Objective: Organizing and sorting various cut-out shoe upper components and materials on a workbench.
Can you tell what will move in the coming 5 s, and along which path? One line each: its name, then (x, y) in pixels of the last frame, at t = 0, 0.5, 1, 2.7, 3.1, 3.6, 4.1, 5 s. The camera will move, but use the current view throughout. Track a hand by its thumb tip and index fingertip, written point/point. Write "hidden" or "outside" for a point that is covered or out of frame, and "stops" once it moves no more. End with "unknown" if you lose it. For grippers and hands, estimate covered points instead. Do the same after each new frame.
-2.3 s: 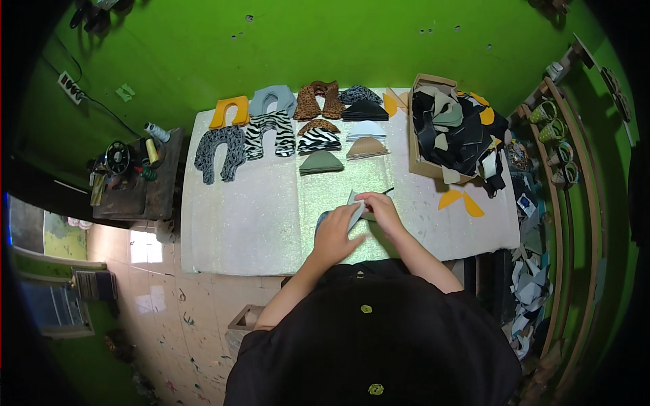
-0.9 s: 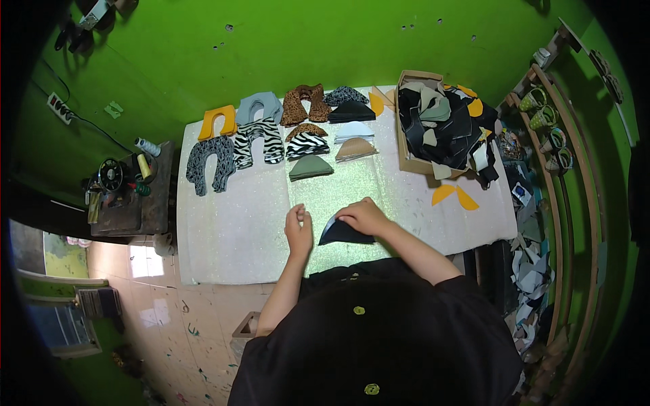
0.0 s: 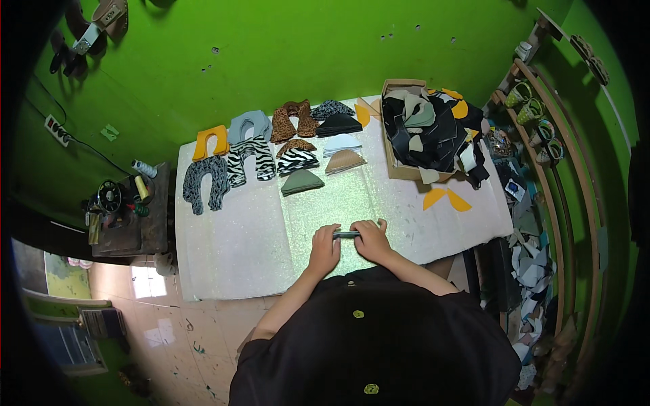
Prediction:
stack of black half-moon pieces: (345, 235) (353, 237) (341, 222) (342, 125) (342, 125) (342, 125) (342, 125) hidden
black half-moon piece: (345, 233) (353, 234) (340, 217) (343, 121) stops
black U-shaped shoe upper: hidden hidden hidden hidden hidden hidden (518, 125) (410, 215)
black U-shaped shoe upper: hidden hidden hidden hidden hidden hidden (465, 163) (422, 155)
left hand: (341, 244)/(337, 226) (345, 244)/(346, 231) (332, 227)/(327, 215) (325, 226)/(323, 216) (354, 213)/(353, 205) (384, 210)/(385, 206) (386, 195)/(370, 181) (360, 225)/(332, 208)
right hand: (359, 240)/(353, 229) (361, 239)/(354, 228) (355, 223)/(355, 217) (363, 184)/(366, 167) (435, 161)/(441, 153) (468, 129)/(470, 126) (498, 140)/(504, 140) (418, 183)/(428, 154)

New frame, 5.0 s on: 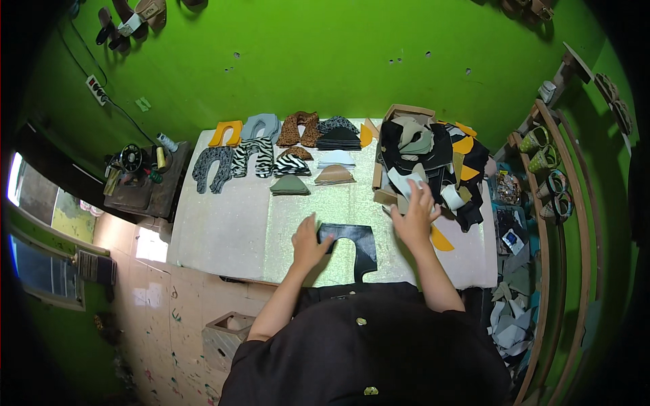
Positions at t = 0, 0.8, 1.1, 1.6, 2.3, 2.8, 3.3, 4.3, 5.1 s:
black U-shaped shoe upper: (353, 233) (363, 245) (363, 245) (363, 245) hidden hidden hidden hidden hidden
black U-shaped shoe upper: (404, 183) (398, 202) (362, 218) (353, 229) (352, 229) (354, 218) (357, 216) (357, 220) (362, 221)
left hand: (334, 238)/(313, 215) (360, 239)/(330, 204) (329, 231)/(321, 211) (327, 236)/(318, 231) (334, 246)/(316, 236) (344, 242)/(319, 221) unknown
right hand: (395, 210)/(411, 183) (415, 242)/(417, 196) (389, 221)/(385, 205) (369, 233)/(378, 240) (367, 245)/(376, 233) (365, 245)/(384, 215) (379, 230)/(381, 215) (369, 248)/(383, 227) (447, 167)/(457, 167)

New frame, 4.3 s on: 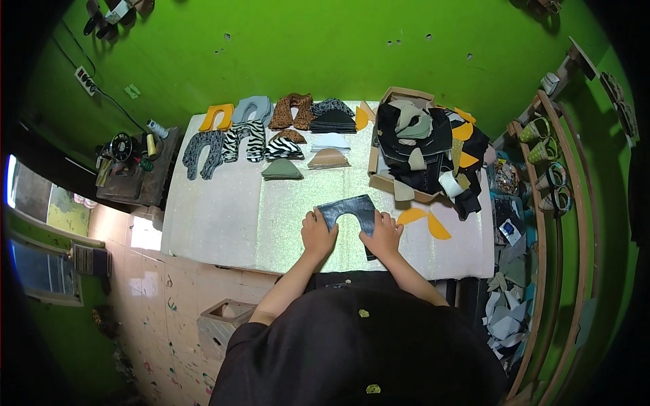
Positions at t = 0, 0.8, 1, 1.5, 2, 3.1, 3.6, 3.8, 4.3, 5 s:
black U-shaped shoe upper: hidden hidden (449, 133) (376, 172) (346, 163) (349, 198) (352, 199) (356, 206) stops
black U-shaped shoe upper: hidden hidden hidden hidden hidden hidden hidden hidden (420, 146) (351, 192)
left hand: (336, 228)/(314, 209) (334, 216)/(318, 199) (334, 211)/(320, 194) (353, 203)/(335, 172) (314, 198)/(315, 194) (321, 225)/(312, 219) (323, 226)/(318, 219) (324, 226)/(318, 217) (328, 221)/(320, 205) (325, 198)/(300, 175)
right hand: (364, 234)/(378, 213) (445, 153)/(456, 154) (457, 141)/(461, 139) (400, 173)/(396, 168) (381, 203)/(388, 182) (377, 223)/(378, 217) (385, 199)/(387, 192) (426, 156)/(428, 153) (428, 141)/(430, 141) (383, 184)/(372, 178)

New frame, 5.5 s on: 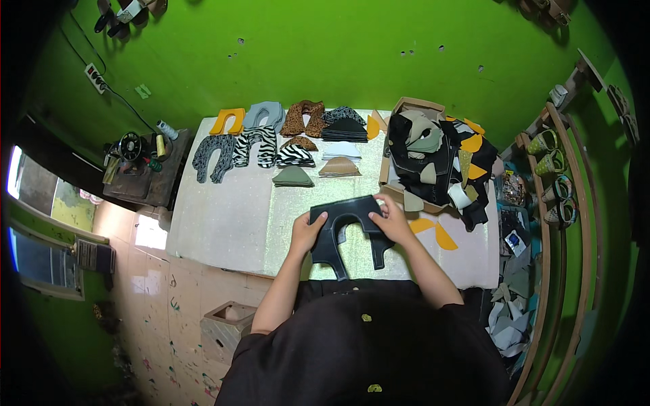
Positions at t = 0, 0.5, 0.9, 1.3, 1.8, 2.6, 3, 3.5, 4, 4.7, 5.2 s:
black U-shaped shoe upper: (347, 207) (356, 213) (356, 214) (353, 215) (355, 214) (357, 216) (357, 216) (357, 216) (357, 216) hidden hidden
black U-shaped shoe upper: hidden hidden hidden hidden hidden (439, 148) (427, 108) (371, 165) (350, 190) (351, 213) (353, 215)
left hand: (326, 214)/(327, 217) (334, 222)/(326, 219) (334, 225)/(324, 219) (346, 233)/(318, 213) (346, 234)/(318, 216) (339, 218)/(321, 203) (333, 211)/(320, 196) (338, 203)/(313, 179) (313, 208)/(319, 208) (325, 234)/(324, 237) (327, 238)/(324, 239)
right hand: (370, 216)/(373, 199) (374, 219)/(378, 206) (374, 221)/(380, 207) (367, 232)/(384, 211) (369, 227)/(384, 207) (451, 154)/(450, 147) (448, 143)/(443, 130) (415, 172)/(404, 163) (384, 207)/(388, 188) (379, 206)/(379, 204) (378, 212)/(380, 209)

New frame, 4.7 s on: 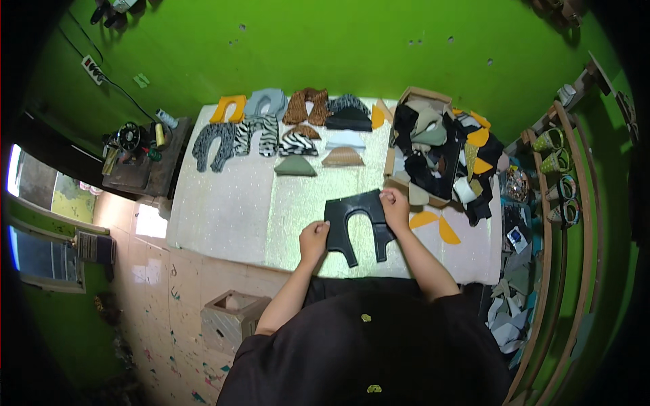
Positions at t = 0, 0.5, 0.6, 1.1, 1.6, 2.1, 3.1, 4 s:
black U-shaped shoe upper: hidden hidden hidden hidden hidden hidden (366, 193) (355, 180)
left hand: (328, 223)/(326, 226) (329, 227)/(326, 228) (329, 227)/(325, 228) (329, 225)/(325, 225) (332, 225)/(331, 219) (335, 228)/(330, 219) (338, 213)/(326, 199) (314, 188)/(318, 183)
right hand: (382, 196)/(383, 193) (382, 201)/(384, 199) (382, 202)/(383, 199) (384, 201)/(385, 198) (383, 209)/(384, 201) (459, 155)/(473, 148) (399, 194)/(387, 187) (380, 207)/(381, 195)

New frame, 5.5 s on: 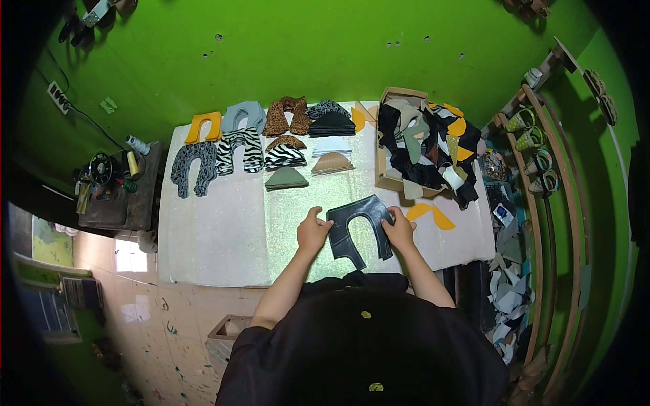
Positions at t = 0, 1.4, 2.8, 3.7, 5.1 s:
black U-shaped shoe upper: hidden (432, 139) (394, 156) (336, 198) (355, 208)
left hand: (331, 225)/(319, 211) (330, 218)/(321, 205) (375, 162)/(374, 161) (320, 206)/(325, 205) (339, 232)/(323, 223)
right hand: (382, 222)/(388, 212) (436, 148)/(440, 145) (427, 152)/(428, 148) (362, 223)/(363, 209) (379, 232)/(391, 217)

